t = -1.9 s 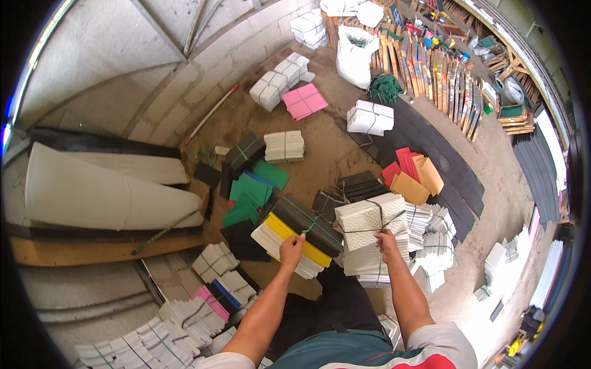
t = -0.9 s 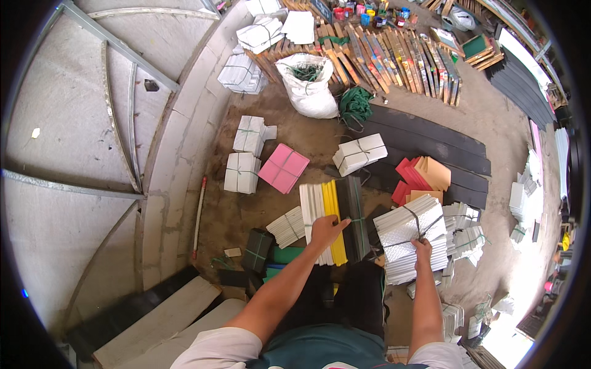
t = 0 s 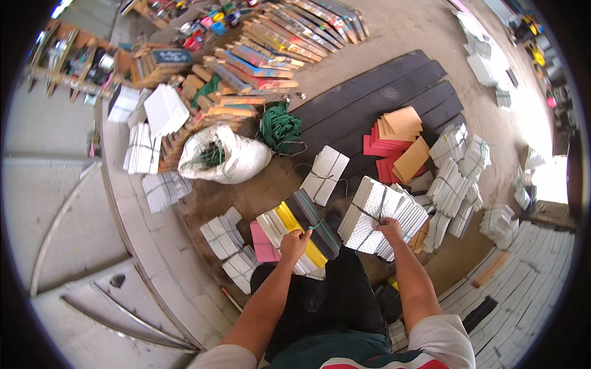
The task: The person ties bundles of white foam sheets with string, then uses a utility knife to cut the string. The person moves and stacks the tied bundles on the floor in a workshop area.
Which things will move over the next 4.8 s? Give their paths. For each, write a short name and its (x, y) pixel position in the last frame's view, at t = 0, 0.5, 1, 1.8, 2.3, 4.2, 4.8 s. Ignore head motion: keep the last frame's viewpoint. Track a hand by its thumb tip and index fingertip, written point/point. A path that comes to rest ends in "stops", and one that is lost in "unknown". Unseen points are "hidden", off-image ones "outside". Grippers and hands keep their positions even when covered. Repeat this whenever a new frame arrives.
white, yellow and black foam bundle: (299, 231) (297, 163) (336, 107) (344, 114) stops
textured white foam sheet bundle: (371, 214) (380, 185) (367, 149) (363, 156) stops
white foam bundle with green string: (403, 221) (410, 210) (404, 150) (387, 150) stops
blue utility knife: hidden hidden hidden hidden hidden (391, 187) (376, 163)
black string: (377, 216) (388, 189) (369, 151) (369, 170) (369, 170) (363, 158) (362, 154)
left hand: (312, 230)/(300, 240) (309, 163)/(295, 169) (342, 117)/(335, 113) (373, 166)/(387, 159) (376, 167)/(386, 159) (359, 153)/(361, 148) (359, 150)/(360, 145)
right hand: (375, 229)/(381, 223) (379, 201)/(387, 200) (374, 160)/(379, 157) (390, 196)/(403, 201) (379, 195)/(386, 197) (389, 187)/(393, 187) (373, 167)/(378, 166)

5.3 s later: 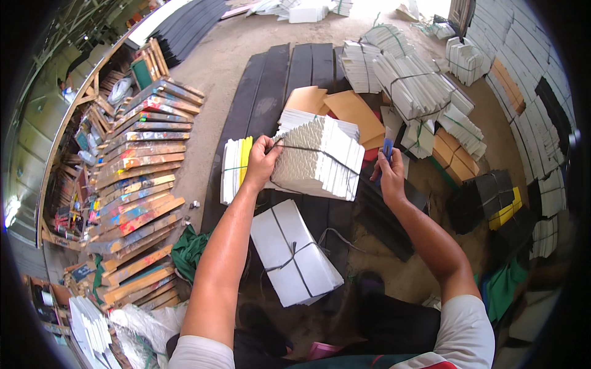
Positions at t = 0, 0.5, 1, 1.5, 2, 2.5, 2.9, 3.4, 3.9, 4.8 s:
textured white foam sheet bundle: (314, 159) (255, 182) (265, 224) (259, 230) (258, 232) (263, 229) (259, 229) (266, 228) (268, 220) (269, 207)
blue utility knife: (388, 148) (346, 143) (248, 211) (248, 250) (248, 253) (251, 250) (270, 235) (294, 239) (296, 231) (359, 197)
black string: (300, 149) (244, 175) (266, 212) (263, 217) (257, 216) (258, 216) (271, 222) (276, 224) (288, 212) (297, 230)
left hand: (281, 145)/(272, 150) (229, 158)/(219, 166) (256, 202)/(245, 201) (258, 216)/(251, 213) (256, 216)/(250, 218) (257, 215)/(250, 218) (258, 219)/(252, 212) (273, 243)/(258, 230) (288, 235)/(269, 223) (276, 226)/(263, 232)
right hand: (380, 153)/(378, 151) (349, 139)/(344, 138) (287, 188)/(285, 167) (286, 227)/(272, 208) (287, 229)/(272, 215) (286, 228)/(272, 214) (289, 227)/(298, 206) (303, 236)/(313, 217) (308, 219)/(324, 203) (365, 194)/(369, 201)

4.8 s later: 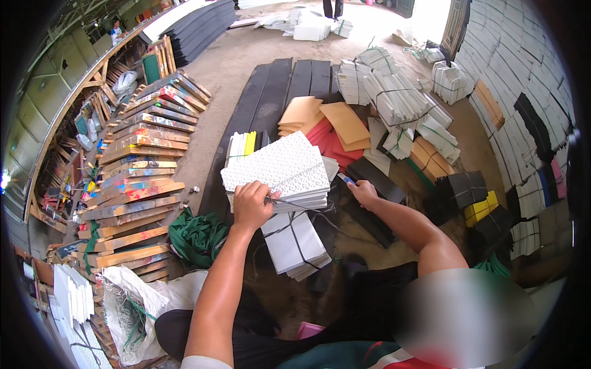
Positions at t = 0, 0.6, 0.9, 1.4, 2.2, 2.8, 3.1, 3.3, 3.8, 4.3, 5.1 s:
textured white foam sheet bundle: (277, 173) (281, 171) (276, 171) (281, 176) (290, 142) (328, 110) (296, 156) (286, 195) (276, 219) stops
blue utility knife: (347, 180) (378, 179) (380, 182) (383, 186) stops
black string: (294, 204) (294, 210) (291, 212) (289, 212) (254, 208) (232, 242) (232, 242) hidden hidden hidden hidden
left hand: (279, 193)/(267, 197) (278, 194)/(266, 200) (277, 195)/(266, 202) (280, 197)/(270, 203) (219, 207)/(202, 215) (156, 193)/(136, 190) (203, 162)/(225, 162) (219, 184)/(254, 186) (248, 244)/(263, 240) (236, 222)/(267, 213) (209, 208)/(227, 204)
right hand: (351, 184)/(354, 191) (375, 186)/(383, 181) (318, 149)/(321, 152) (319, 162)/(309, 167) (343, 141)/(324, 139) (386, 124)/(364, 118) (358, 136)/(334, 137) (327, 142)/(308, 150) (270, 163)/(270, 174) (307, 189)/(300, 200) (306, 183)/(311, 173)

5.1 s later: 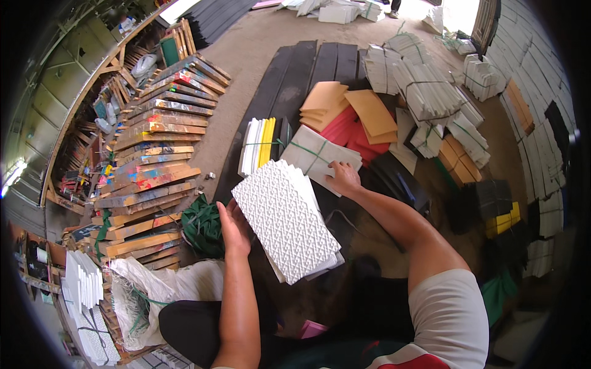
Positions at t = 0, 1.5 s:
white foam bundle with green string: (319, 158) (339, 151)
left hand: (218, 203)/(238, 198) (244, 131)/(249, 139)
right hand: (324, 178)/(330, 167) (333, 139)/(340, 141)

